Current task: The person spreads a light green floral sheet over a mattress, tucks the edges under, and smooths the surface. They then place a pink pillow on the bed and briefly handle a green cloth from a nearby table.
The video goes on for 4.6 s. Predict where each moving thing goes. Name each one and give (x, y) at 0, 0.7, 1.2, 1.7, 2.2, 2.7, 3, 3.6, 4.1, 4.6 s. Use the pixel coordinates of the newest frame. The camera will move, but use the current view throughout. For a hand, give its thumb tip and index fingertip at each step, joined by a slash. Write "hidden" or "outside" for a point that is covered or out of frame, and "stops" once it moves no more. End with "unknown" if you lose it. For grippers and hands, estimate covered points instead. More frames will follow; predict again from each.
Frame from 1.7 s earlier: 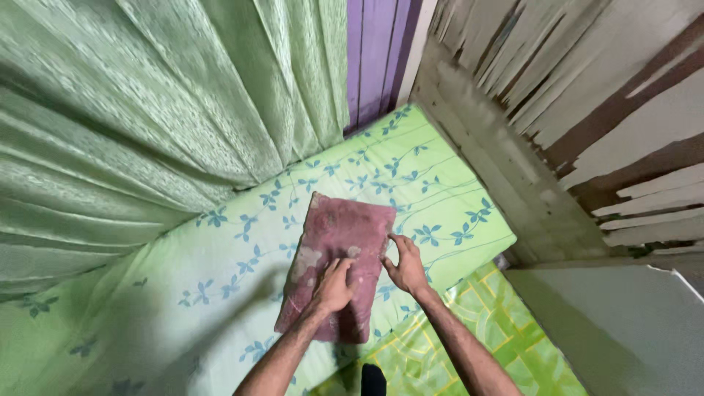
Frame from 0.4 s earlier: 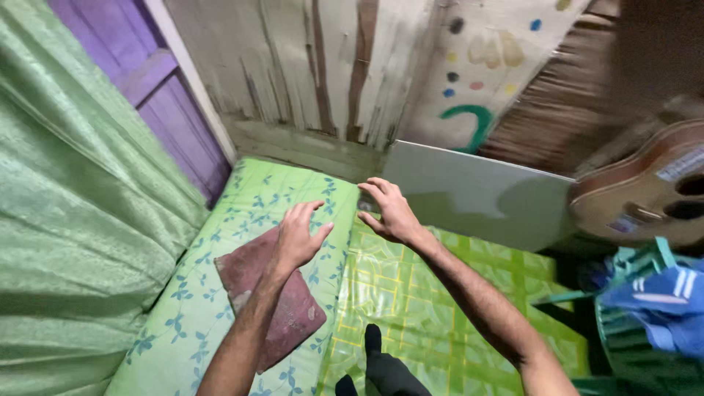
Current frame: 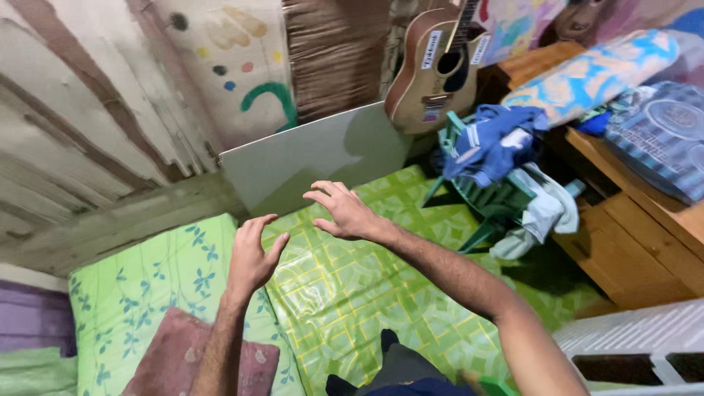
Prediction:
blue bolster with orange leaf print: (594, 75) (594, 75) (594, 75) (594, 75) (594, 75) (594, 75) (620, 70) (637, 42) (638, 32) (660, 2)
pale mint and white printed cloth: (629, 101) (629, 101) (629, 101) (629, 101) (629, 101) (629, 101) (629, 101) (660, 64) (670, 41) (703, 34)
left hand: (286, 236)/(273, 216) (486, 194)/(480, 180) (550, 167)/(549, 155) (578, 159)/(578, 150) (571, 156)/(572, 148) (588, 159)/(590, 149) (590, 150)/(597, 140) (580, 116)/(597, 98) (582, 106)/(592, 91) (576, 159)/(600, 145)
right hand: (316, 225)/(306, 195) (514, 185)/(520, 162) (587, 163)/(594, 147) (602, 157)/(610, 141) (594, 151)/(602, 136) (615, 149)/(622, 136) (622, 137)/(658, 113) (642, 92)/(642, 86) (643, 86)/(654, 79) (606, 146)/(610, 141)

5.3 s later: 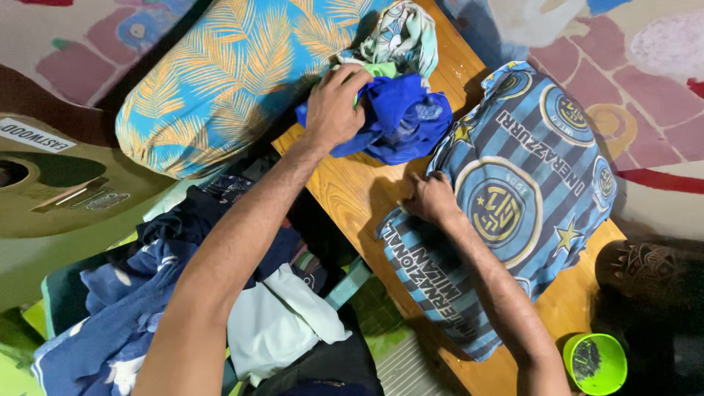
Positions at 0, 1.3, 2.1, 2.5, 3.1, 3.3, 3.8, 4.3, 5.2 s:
green patterned pillowcase: (368, 72) (399, 136) (350, 89) (305, 105) (171, 209) (136, 225) (21, 315) outside outside
royal blue cloth: (394, 118) (436, 195) (461, 275) (461, 275) (461, 275) (461, 275) (461, 275) (461, 275) hidden
blue striped Inter Milan pillow: (506, 204) (573, 299) (573, 299) (573, 299) (573, 299) (573, 299) (573, 299) (573, 299) hidden
left hand: (356, 108)/(368, 83) (369, 170)/(366, 149) (248, 77)/(228, 62) (103, 173)/(82, 99) outside outside outside outside outside
right hand: (400, 201)/(412, 173) (486, 169)/(477, 148) (486, 52)/(482, 39) outside (247, 67)/(221, 22) (191, 63)/(125, 8) outside outside outside

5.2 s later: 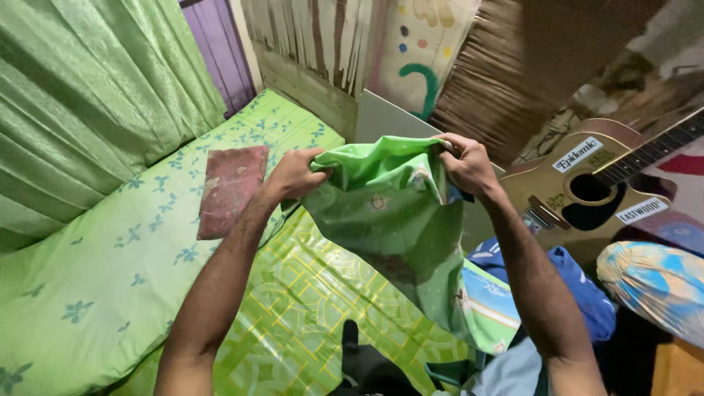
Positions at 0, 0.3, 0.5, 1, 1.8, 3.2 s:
green patterned pillowcase: (398, 225) (359, 204) (329, 196) (276, 189) (176, 191) (227, 238)
left hand: (328, 173)/(329, 161) (297, 177)/(300, 164) (278, 182)/(281, 171) (231, 188)/(235, 181) (141, 171)/(144, 165) (249, 252)/(246, 242)
right hand: (443, 154)/(430, 144) (395, 139)/(394, 144) (366, 154)/(367, 156) (311, 172)/(314, 175) (231, 178)/(231, 176) (267, 234)/(276, 234)

